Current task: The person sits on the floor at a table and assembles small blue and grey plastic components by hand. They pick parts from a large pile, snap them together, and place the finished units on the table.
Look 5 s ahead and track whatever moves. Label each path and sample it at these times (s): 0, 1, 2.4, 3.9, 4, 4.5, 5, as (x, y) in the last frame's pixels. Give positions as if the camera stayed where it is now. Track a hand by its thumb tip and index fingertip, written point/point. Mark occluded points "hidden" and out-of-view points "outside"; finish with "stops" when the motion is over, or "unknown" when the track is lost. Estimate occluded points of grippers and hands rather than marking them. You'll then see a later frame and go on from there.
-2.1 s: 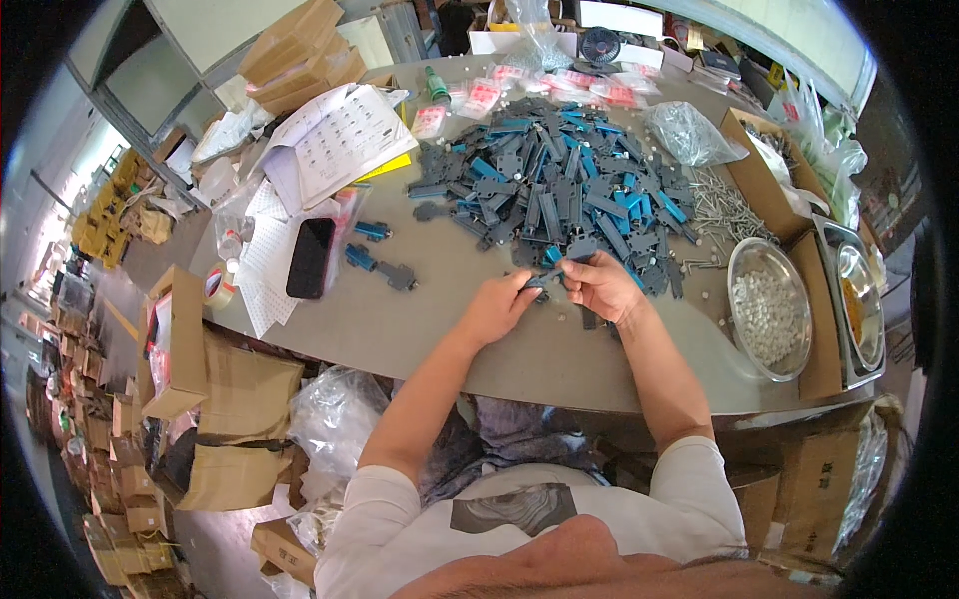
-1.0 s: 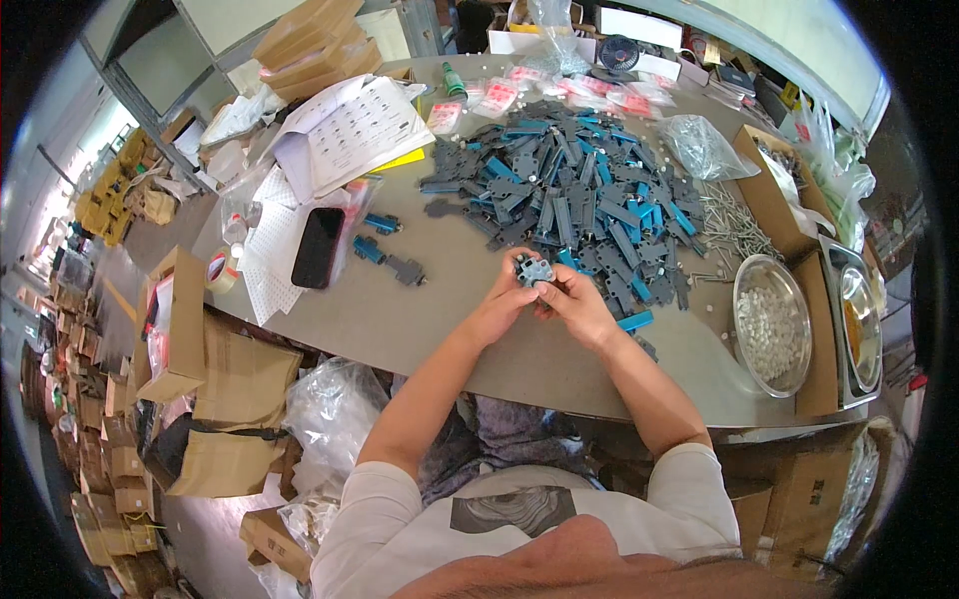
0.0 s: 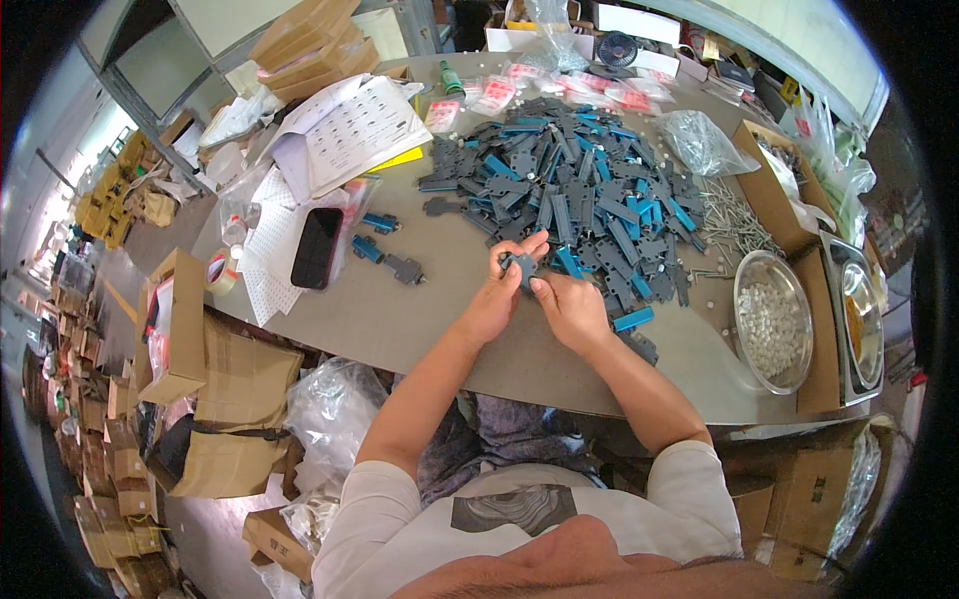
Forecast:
grey and blue plastic latch: (520, 268) (516, 273) (388, 236) stops
left hand: (514, 263)/(523, 250) (494, 250)/(521, 254) (520, 260)/(525, 246) (535, 288)/(543, 239) (538, 284)/(546, 241) (507, 252)/(513, 233) (515, 258)/(511, 230)
right hand: (535, 284)/(547, 293) (525, 294)/(538, 292) (565, 261)/(564, 246) (541, 286)/(548, 255) (542, 287)/(547, 257) (533, 286)/(542, 277) (528, 289)/(534, 298)

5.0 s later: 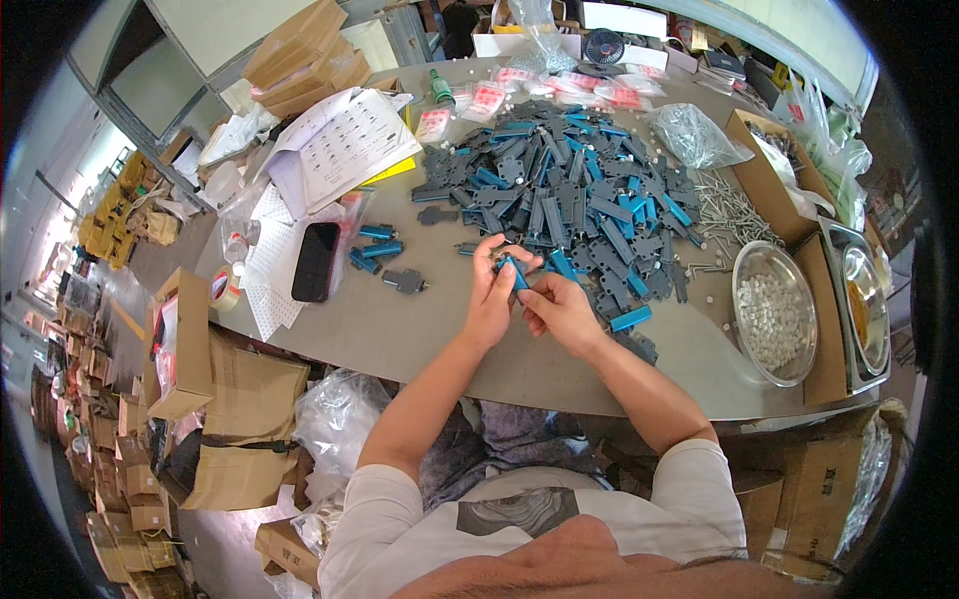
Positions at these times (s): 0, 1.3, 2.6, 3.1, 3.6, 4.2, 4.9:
grey and blue plastic latch: (514, 274) (465, 275) (389, 264) stops
grey and blue plastic latch: (466, 249) hidden (525, 257) (522, 256) (533, 275) (525, 290) (484, 251)
blue and grey plastic latch: (631, 317) (631, 317) (599, 296) (563, 306) (580, 267) (564, 273) (556, 266)
left hand: (508, 264)/(503, 236) (458, 246)/(471, 239) (511, 260)/(513, 245) (502, 262)/(507, 249) (519, 274)/(531, 262) (540, 295)/(551, 284) (463, 265)/(462, 252)
right hand: (522, 294)/(530, 302) (568, 282)/(571, 259) (591, 307)/(604, 290) (578, 305)/(579, 295) (565, 273)/(569, 265) (549, 286)/(560, 267) (568, 254)/(568, 251)

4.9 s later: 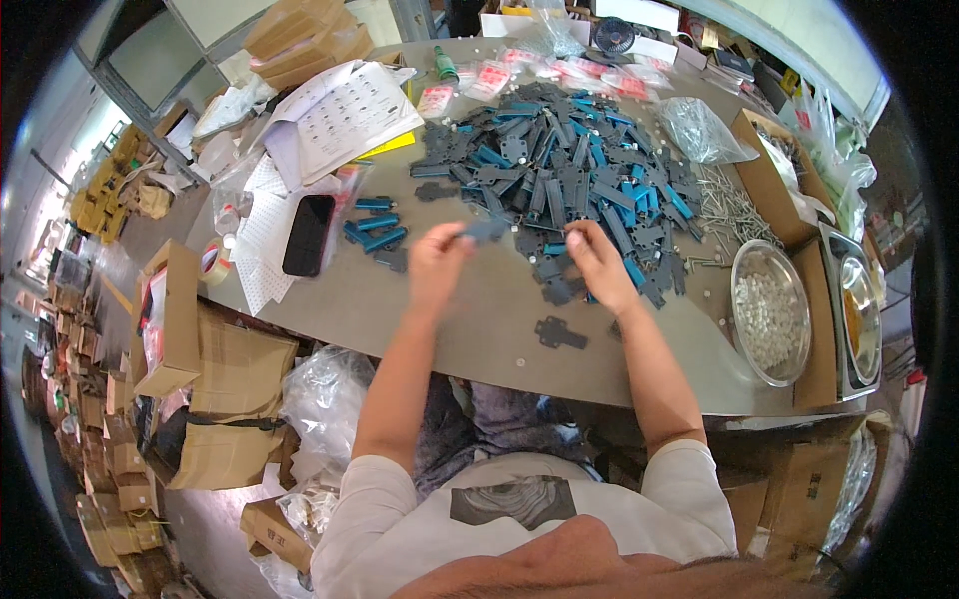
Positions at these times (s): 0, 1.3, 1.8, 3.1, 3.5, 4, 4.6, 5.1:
grey and blue plastic latch: (484, 229) (358, 210) stops
blue and grey plastic latch: (557, 249) (558, 247) (554, 247) (349, 264) stops
grey and blue plastic latch: hidden hidden hidden hidden (525, 188) (544, 240) (543, 244) (494, 219)
left hand: (461, 242)/(460, 230) (527, 256)/(528, 237) (539, 258)/(537, 234) (523, 232)/(516, 214) (516, 209)/(513, 192) (525, 236)/(535, 229) (529, 241)/(530, 231) (467, 225)/(461, 216)
right hand: (569, 238)/(568, 234) (573, 242)/(576, 232) (563, 248)/(570, 235) (566, 270)/(561, 265) (578, 241)/(579, 234) (566, 244)/(565, 240) (565, 243)/(578, 251) (572, 239)/(578, 243)

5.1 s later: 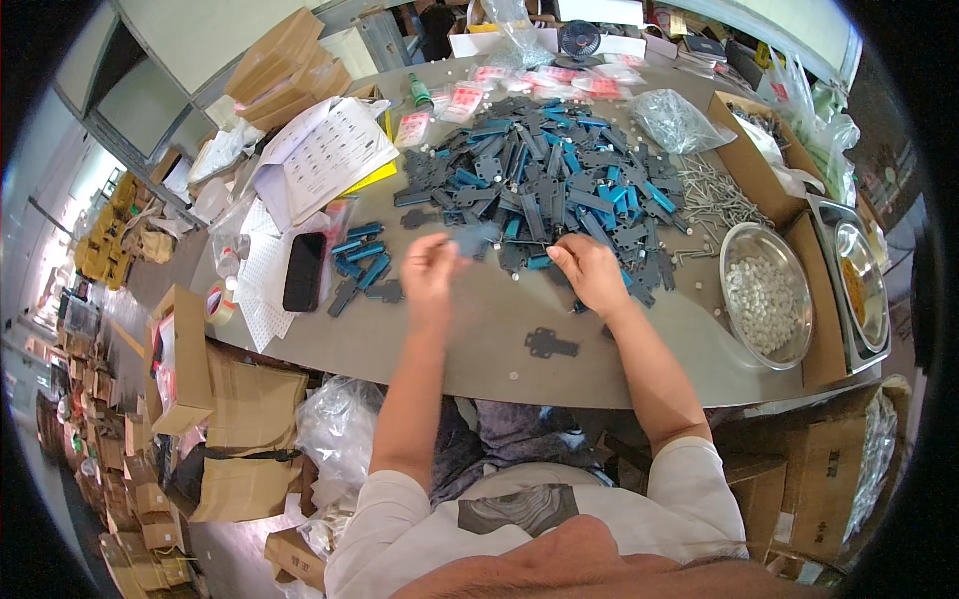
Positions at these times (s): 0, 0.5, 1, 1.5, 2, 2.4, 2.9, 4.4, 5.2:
grey and blue plastic latch: (474, 240) (386, 237) hidden hidden hidden hidden hidden hidden hidden
blue and grey plastic latch: hidden (512, 225) (536, 244) (532, 278) (531, 273) (528, 277) (381, 255) (368, 250) hidden
grey flanged plastic latch: (418, 219) (418, 219) (429, 235) (519, 262) hidden hidden hidden hidden hidden
left hand: (448, 248)/(442, 240) (412, 241)/(412, 221) (433, 242)/(432, 226) (515, 266)/(522, 255) (530, 286)/(532, 263) (527, 290)/(528, 264) (398, 262)/(385, 246) (544, 330)/(555, 330) (549, 360)/(552, 343)
right hand: (553, 250)/(560, 252) (531, 237)/(525, 214) (543, 245)/(540, 215) (538, 273)/(534, 250) (540, 272)/(534, 245) (540, 274)/(538, 260) (568, 347)/(565, 328) (585, 348)/(588, 341) unknown

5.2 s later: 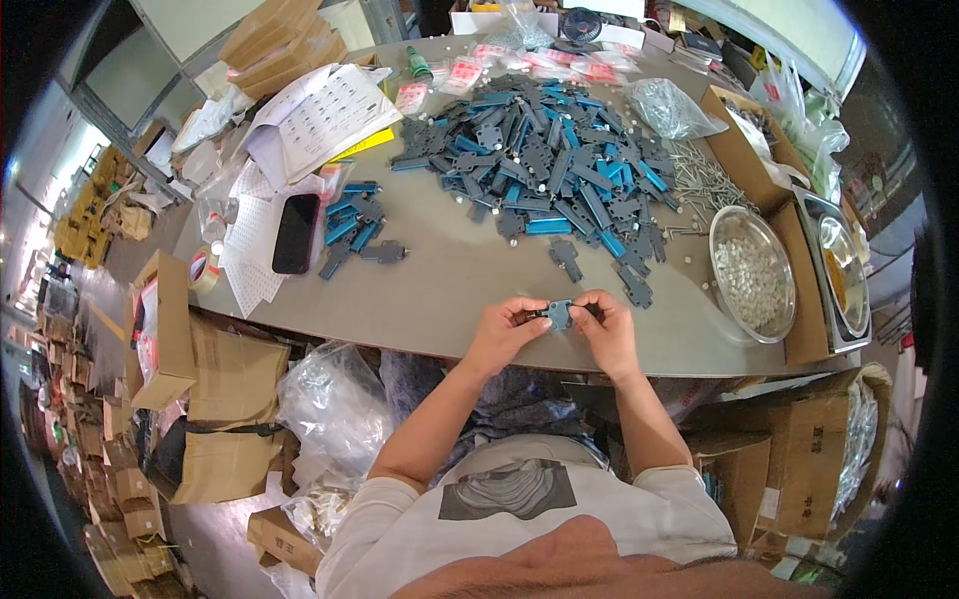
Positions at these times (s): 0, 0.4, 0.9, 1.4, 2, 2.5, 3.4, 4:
grey flanged plastic latch: (557, 314) (556, 317) (552, 319) (373, 210) (369, 206) (369, 206) hidden hidden
blue and grey plastic latch: (548, 226) (548, 226) (548, 226) (548, 226) (547, 220) (547, 229) (468, 194) (368, 205)
left hand: (547, 323)/(549, 306) (545, 324)/(547, 310) (533, 322)/(536, 307) (399, 236)/(390, 220) (532, 231)/(534, 219) (528, 221)/(536, 219) (450, 213)/(445, 202) (511, 235)/(498, 221)

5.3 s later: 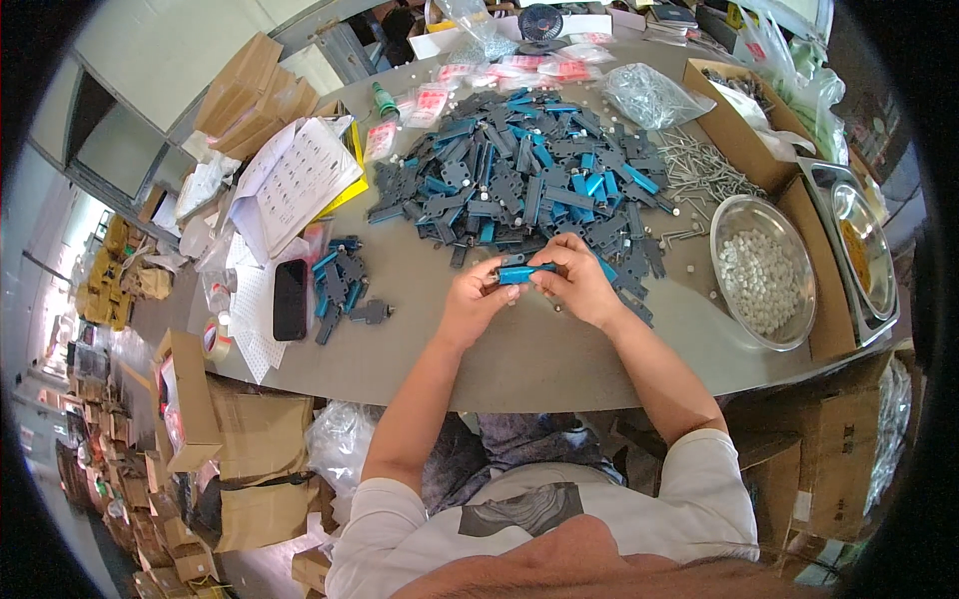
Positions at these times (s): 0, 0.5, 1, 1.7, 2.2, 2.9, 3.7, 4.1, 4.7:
blue and grey plastic latch: (518, 274) (514, 279) (379, 253) (347, 271) hidden hidden hidden hidden hidden
grey and blue plastic latch: hidden hidden (486, 231) (475, 224) (511, 255) (527, 260) (515, 263) (514, 263) (408, 260)
left hand: (515, 285)/(518, 265) (499, 276)/(509, 273) (388, 261)/(378, 253) (480, 243)/(481, 232) (524, 278)/(522, 250) (527, 266)/(531, 246) (488, 248)/(506, 242) (488, 250)/(505, 243) (392, 240)/(396, 237)
right hand: (533, 282)/(534, 263) (533, 282)/(555, 286) (569, 253)/(580, 236) (579, 245)/(583, 237) (547, 256)/(546, 261) (533, 272)/(545, 272) (523, 282)/(536, 291) (522, 282)/(534, 295) (595, 249)/(589, 233)

